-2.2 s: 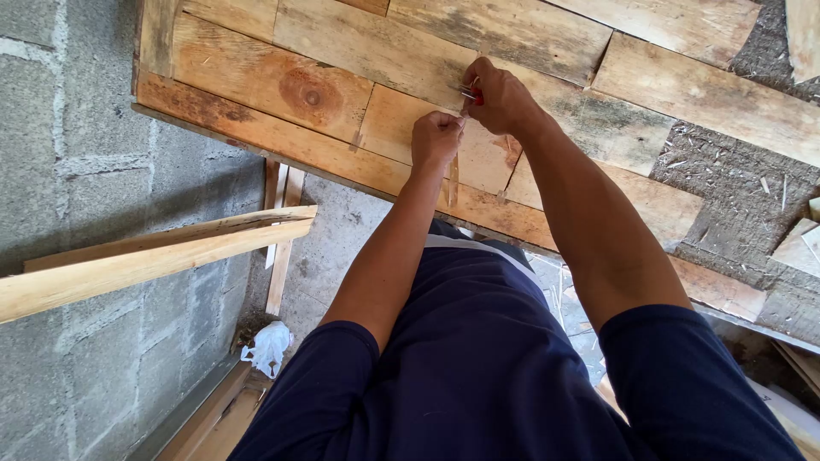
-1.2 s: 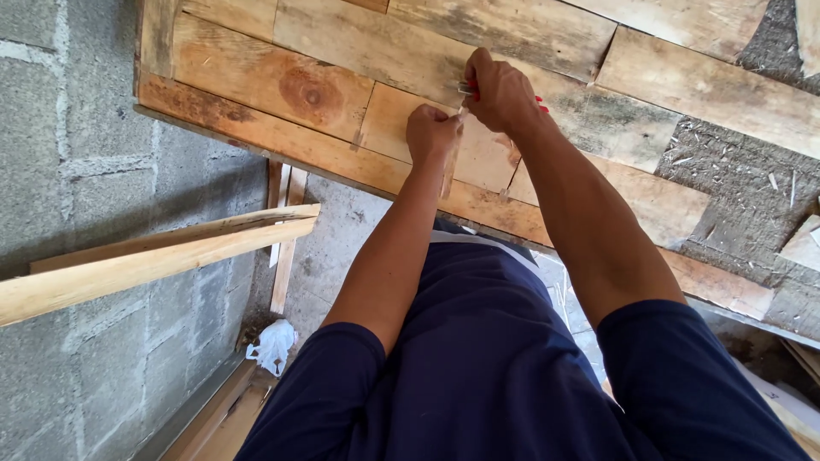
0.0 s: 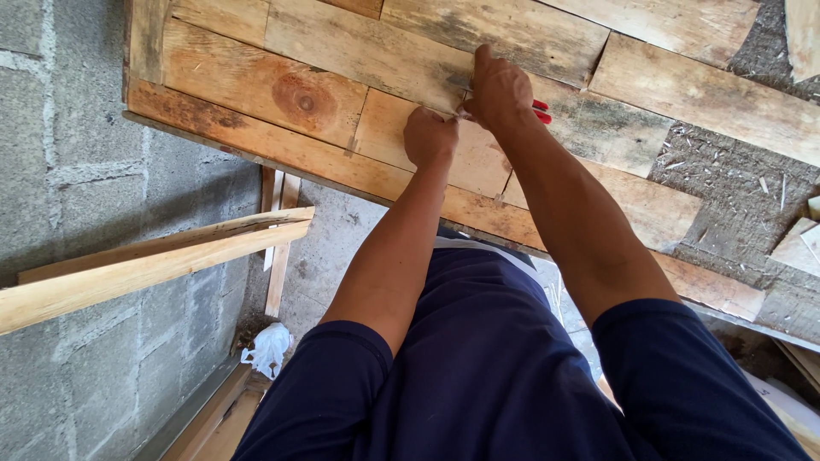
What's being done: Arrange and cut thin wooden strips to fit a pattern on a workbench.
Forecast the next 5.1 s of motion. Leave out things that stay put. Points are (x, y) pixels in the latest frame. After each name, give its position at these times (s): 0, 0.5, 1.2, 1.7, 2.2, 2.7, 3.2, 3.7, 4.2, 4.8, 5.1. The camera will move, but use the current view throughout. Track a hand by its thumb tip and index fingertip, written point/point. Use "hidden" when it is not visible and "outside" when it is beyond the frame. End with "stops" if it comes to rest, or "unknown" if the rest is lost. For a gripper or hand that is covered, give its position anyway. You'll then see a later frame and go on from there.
red utility knife: (497, 99) (491, 91) (508, 127) (504, 128) (507, 136) (492, 117) (478, 123) (477, 168) (510, 175) (496, 226) (480, 204)
strip of brown tape: (456, 119) (455, 114) (449, 163) (448, 165) (446, 161) (374, 161) (306, 190) (436, 186) (478, 187) (464, 203) (434, 153)
left hand: (458, 119)/(442, 127) (458, 114)/(441, 125) (455, 123)/(441, 116) (454, 126)/(441, 118) (441, 122)/(428, 117) (368, 156)/(356, 151) (297, 188)/(280, 182) (420, 174)/(414, 159) (466, 180)/(459, 160) (447, 177)/(431, 144) (436, 157)/(435, 138)
right hand: (466, 109)/(488, 70) (451, 108)/(486, 75) (493, 127)/(493, 111) (484, 129)/(483, 115) (495, 143)/(505, 110) (460, 105)/(483, 106) (448, 148)/(476, 116) (459, 177)/(456, 141) (486, 184)/(497, 151) (484, 226)/(490, 213) (472, 201)/(476, 185)

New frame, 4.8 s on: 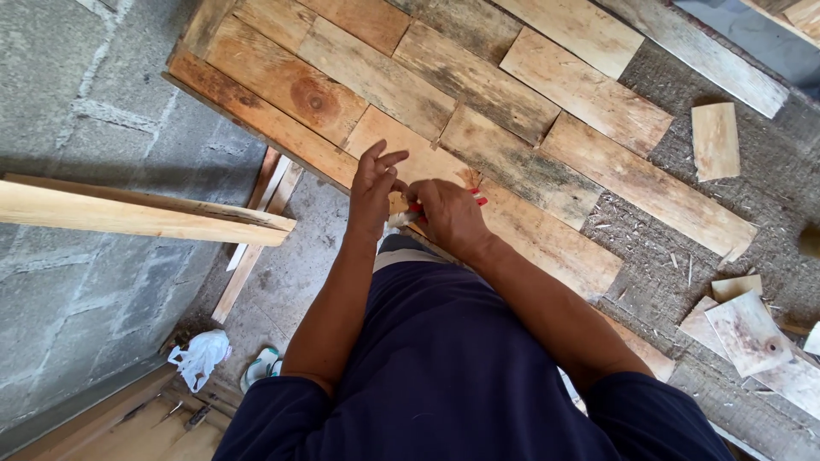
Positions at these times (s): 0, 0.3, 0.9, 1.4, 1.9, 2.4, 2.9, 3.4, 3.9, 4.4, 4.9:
red utility knife: (420, 211) (414, 195) (375, 54) (371, 26) (377, 33) (384, 43) (395, 32) (398, 35) (393, 40) (388, 40) (392, 60)
strip of brown tape: (401, 191) (389, 150) (369, 87) (362, 57) (368, 56) (365, 56) (375, 64) (371, 59) (371, 67) (365, 75) (362, 82)
left hand: (393, 169)/(386, 141) (388, 152)/(393, 140) (364, 87)/(365, 89) (366, 54)/(348, 55) (368, 55)/(348, 53) (368, 51)/(346, 53) (371, 66)/(351, 63) (372, 56)/(348, 60) (373, 60)/(352, 62) (366, 67)/(350, 60) (364, 71)/(350, 65)
right hand: (412, 212)/(415, 195) (409, 193)/(413, 177) (364, 63)/(375, 39) (368, 36)/(373, 13) (375, 39)/(378, 18) (371, 44)/(383, 22) (378, 48)/(401, 22) (370, 48)/(402, 27) (363, 51)/(392, 25) (382, 40)/(386, 27) (377, 64)/(379, 47)

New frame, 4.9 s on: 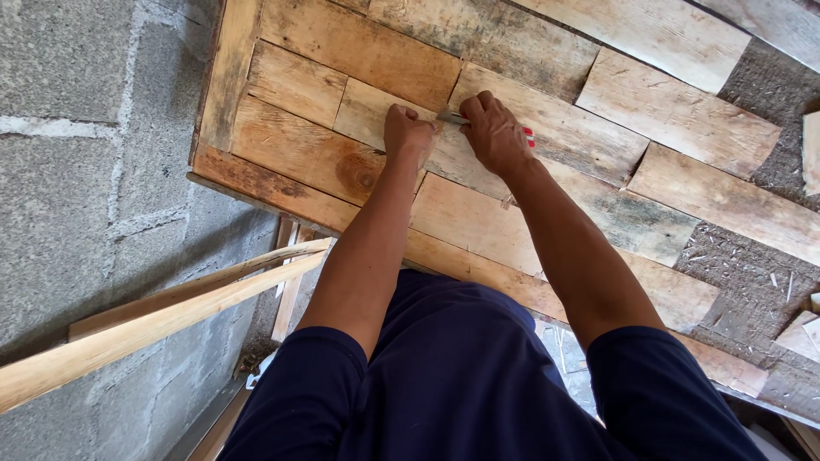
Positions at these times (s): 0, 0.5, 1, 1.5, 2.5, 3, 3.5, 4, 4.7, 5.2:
red utility knife: (482, 125) (481, 128) (479, 120) (470, 127) (451, 183) (441, 250) (462, 174) (447, 147) (440, 149) (465, 130)
strip of brown tape: (433, 136) (428, 142) (415, 151) (417, 145) (427, 187) (430, 185) (433, 183) (430, 167) hidden hidden
left hand: (434, 124)/(416, 117) (436, 123)/(418, 117) (406, 116)/(401, 115) (393, 119)/(393, 115) (417, 188)/(369, 159) (386, 187)/(383, 170) (434, 191)/(430, 189) (434, 163)/(424, 168) (433, 158)/(415, 172) (433, 161)/(410, 168)
right hand: (462, 129)/(464, 112) (464, 125)/(461, 115) (444, 108)/(475, 99) (452, 130)/(468, 101) (446, 187)/(453, 162) (436, 253)/(438, 231) (447, 184)/(461, 160) (439, 158)/(450, 132) (436, 157)/(442, 131) (445, 141)/(471, 116)

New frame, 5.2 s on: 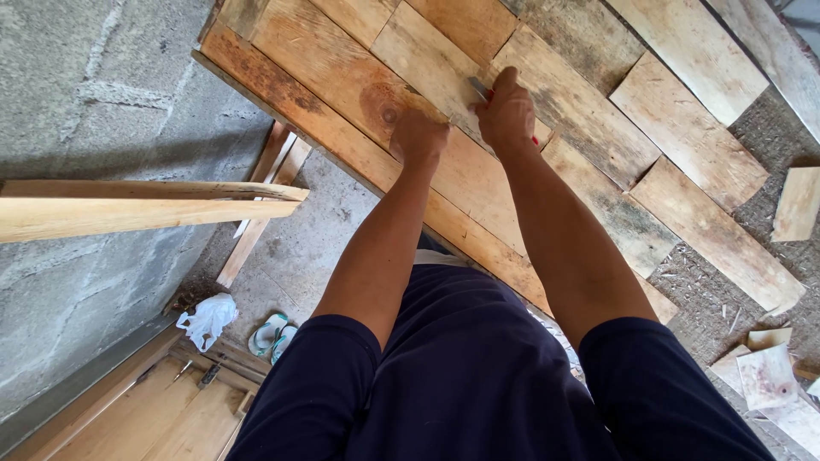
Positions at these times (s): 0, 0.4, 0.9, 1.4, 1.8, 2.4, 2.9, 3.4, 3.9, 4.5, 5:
red utility knife: (492, 99) (499, 116) (488, 123) (483, 140) (481, 144) (499, 152) (506, 161) (532, 193) (563, 224) (603, 253) (630, 286)
strip of brown tape: hidden (449, 128) (451, 133) (435, 136) (431, 141) (422, 150) (476, 164) (503, 190) (531, 213) (574, 241) (576, 255)
left hand: (451, 124)/(426, 126) (458, 116)/(423, 126) (455, 121)/(424, 133) (440, 129)/(436, 129) (438, 128)/(434, 126) (433, 125)/(433, 123) (474, 165)/(473, 163) (500, 191)/(500, 190) (526, 208)/(526, 206) (563, 236)/(564, 236) (584, 245)/(600, 242)
right hand: (470, 105)/(501, 86) (449, 121)/(499, 101) (457, 135)/(489, 102) (473, 143)/(477, 127) (468, 144)/(471, 129) (482, 160)/(495, 136) (485, 163)/(501, 141) (516, 196)/(532, 173) (541, 223)/(578, 194) (585, 252)/(621, 226) (614, 282)/(656, 263)

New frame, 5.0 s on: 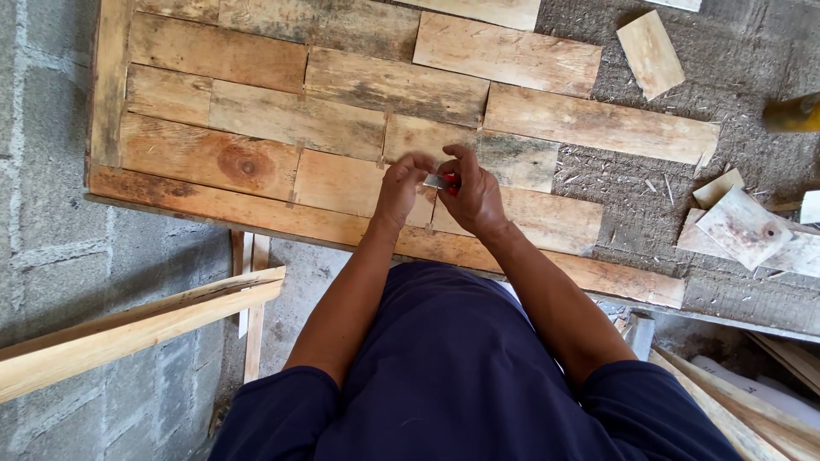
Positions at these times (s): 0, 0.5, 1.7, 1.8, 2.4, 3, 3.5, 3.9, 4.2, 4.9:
red utility knife: (448, 182) (493, 165) (498, 59) (497, 59) (497, 65) (510, 70) (511, 55) (510, 61) stops
strip of brown tape: (422, 183) hidden (485, 104) (483, 106) (488, 96) (491, 95) (488, 94) (487, 95) (484, 99) (481, 104)
left hand: (423, 171)/(433, 162) (454, 130)/(464, 135) (486, 91)/(485, 108) (484, 91)/(478, 114) (491, 79)/(484, 102) (494, 81)/(485, 98) (489, 82)/(485, 101) (484, 84)/(484, 100) (472, 75)/(483, 91) (482, 84)/(481, 95)
right hand: (439, 186)/(448, 150) (481, 164)/(491, 136) (494, 73)/(498, 40) (492, 71)/(497, 39) (494, 74)/(497, 43) (490, 82)/(505, 47) (489, 67)/(514, 52) (488, 68)/(512, 55) (484, 75)/(512, 52) (507, 70)/(516, 51)

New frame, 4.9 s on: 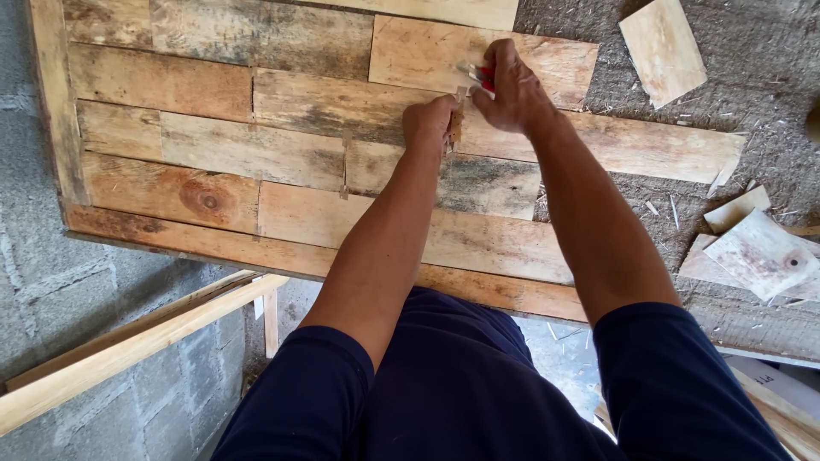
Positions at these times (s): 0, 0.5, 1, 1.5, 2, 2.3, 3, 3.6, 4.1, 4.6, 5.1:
red utility knife: (487, 77) (490, 92) (494, 99) (499, 101) (494, 103) (492, 100) (500, 100) (477, 82) (480, 94) (475, 128) (370, 203)
strip of brown tape: (455, 125) (448, 125) (449, 128) (448, 129) (448, 129) (447, 128) (436, 130) (367, 180) (339, 214) (332, 235) (345, 228)
left hand: (454, 102)/(455, 113) (450, 105)/(451, 103) (449, 106)/(451, 105) (448, 108)/(450, 107) (447, 108)/(451, 106) (446, 107)/(448, 106) (431, 102)/(433, 107) (356, 165)/(361, 172) (326, 212)/(331, 212) (321, 232)/(326, 230) (324, 218)/(342, 215)
right hand: (481, 87)/(492, 62) (484, 102)/(486, 85) (476, 104)/(476, 91) (481, 105)/(482, 94) (475, 107)/(475, 93) (475, 104)/(475, 94) (491, 102)/(494, 89) (443, 96)/(478, 83) (462, 108)/(482, 92) (464, 136)/(478, 129) (350, 214)/(346, 182)

